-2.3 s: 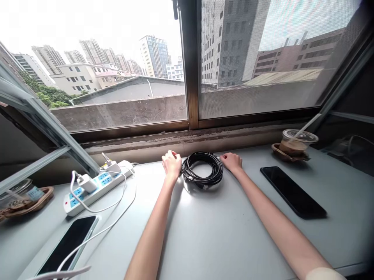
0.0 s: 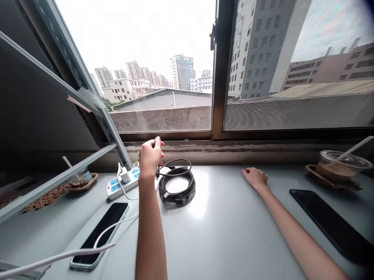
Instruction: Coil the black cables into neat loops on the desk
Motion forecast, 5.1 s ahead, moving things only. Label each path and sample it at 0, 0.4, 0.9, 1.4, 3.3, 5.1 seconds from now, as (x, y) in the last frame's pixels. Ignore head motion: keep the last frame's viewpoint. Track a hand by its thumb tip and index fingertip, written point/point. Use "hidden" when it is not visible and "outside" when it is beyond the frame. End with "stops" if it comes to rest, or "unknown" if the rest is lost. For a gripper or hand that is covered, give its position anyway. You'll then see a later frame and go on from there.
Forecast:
black HDMI cable: (168, 163) (173, 146) (198, 142) (196, 142) (244, 156) (278, 162)
left hand: (161, 139)/(165, 146) (158, 123)/(168, 128) (185, 123)/(195, 128) (177, 124)/(189, 139) (149, 124)/(164, 144) (255, 148)/(249, 138)
right hand: (244, 170)/(245, 176) (238, 171)/(240, 176) (226, 148)/(213, 155) (229, 147)/(223, 140) (371, 115)/outside (296, 138)/(279, 123)

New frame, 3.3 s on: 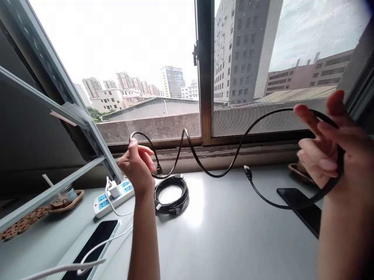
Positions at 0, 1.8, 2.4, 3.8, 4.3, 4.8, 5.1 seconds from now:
black HDMI cable: (225, 163) (256, 166) (227, 151) (225, 153) (230, 137) (231, 148) (237, 152)
left hand: (136, 138)/(153, 156) (237, 154)/(231, 145) (209, 136)/(207, 150) (227, 161)/(222, 170) (217, 141)/(216, 146) (213, 142)/(214, 135) (217, 144)/(220, 144)
right hand: (319, 123)/(333, 91) (265, 146)/(250, 133) (244, 148)/(226, 144) (257, 160)/(245, 160) (248, 131)/(244, 131) (240, 141)/(243, 122) (245, 137)/(241, 127)

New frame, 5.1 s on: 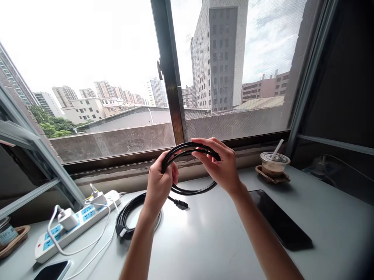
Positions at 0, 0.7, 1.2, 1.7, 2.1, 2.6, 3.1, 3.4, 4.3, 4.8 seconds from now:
black HDMI cable: (191, 167) (190, 169) (173, 168) (169, 173) (174, 175) (174, 183) (170, 176) (173, 178) (180, 176) (180, 189)
left hand: (174, 160)/(178, 160) (183, 153)/(180, 159) (159, 149)/(156, 166) (148, 150)/(146, 173) (154, 149)/(142, 176) (165, 156)/(151, 177) (163, 155)/(146, 176) (167, 159)/(147, 178) (165, 158)/(150, 179) (165, 163)/(148, 183)
right hand: (194, 153)/(190, 143) (193, 146)/(196, 146) (183, 161)/(187, 157) (176, 172)/(193, 180) (183, 172)/(186, 162) (190, 163)/(177, 155) (191, 159)/(192, 148) (189, 159)/(188, 149) (209, 148)/(203, 144) (199, 156)/(194, 153)

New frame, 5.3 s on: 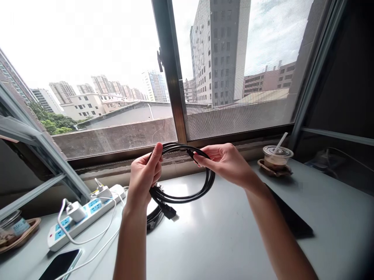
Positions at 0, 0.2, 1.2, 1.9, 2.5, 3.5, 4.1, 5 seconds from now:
black HDMI cable: (182, 173) (180, 173) (187, 179) (180, 178) (184, 184) (178, 175) (185, 187) (179, 175)
left hand: (162, 143)/(159, 164) (167, 149)/(161, 152) (177, 156)/(163, 169) (180, 158)/(173, 159) (179, 153)/(171, 151) (175, 156)/(173, 154) (165, 151)/(148, 173) (165, 147)/(157, 168)
right hand: (193, 159)/(192, 161) (193, 156)/(193, 164) (202, 146)/(186, 151) (196, 156)/(192, 155) (195, 156)/(192, 156) (190, 163)/(184, 147) (194, 154)/(185, 151) (191, 155)/(184, 148)

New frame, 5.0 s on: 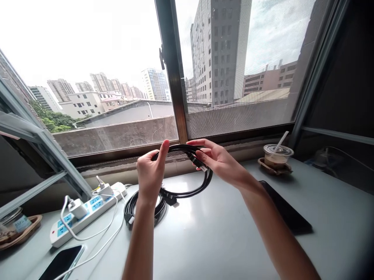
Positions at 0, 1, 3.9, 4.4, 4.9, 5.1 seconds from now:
black HDMI cable: (182, 172) (186, 170) (192, 193) (192, 193) (191, 190) (190, 190)
left hand: (169, 144)/(160, 165) (182, 149)/(172, 151) unknown
right hand: (194, 152)/(187, 145) (195, 149)/(193, 147) (204, 175)/(206, 179) (198, 182)/(201, 181) (200, 185)/(203, 184) (202, 184)/(203, 184)

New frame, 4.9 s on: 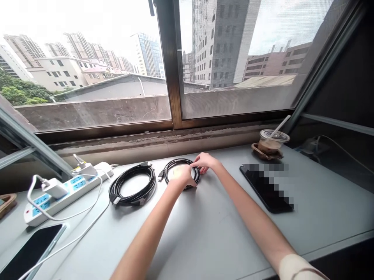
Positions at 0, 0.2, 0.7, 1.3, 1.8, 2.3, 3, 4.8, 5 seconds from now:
black HDMI cable: hidden hidden hidden hidden (135, 185) (114, 162) (173, 151) (197, 134) (189, 137)
left hand: (195, 186)/(191, 181) (196, 184)/(193, 180) (202, 175)/(197, 177) (159, 170)/(147, 177) (151, 178)/(145, 178) (100, 132)/(108, 142) (164, 119)/(166, 128) unknown
right hand: (190, 167)/(193, 167) (192, 167)/(193, 167) (189, 159)/(189, 158) (196, 156)/(197, 158) (196, 157)/(198, 158) (197, 158)/(196, 159) (165, 148)/(157, 162) (195, 123)/(187, 112) (199, 122)/(185, 116)

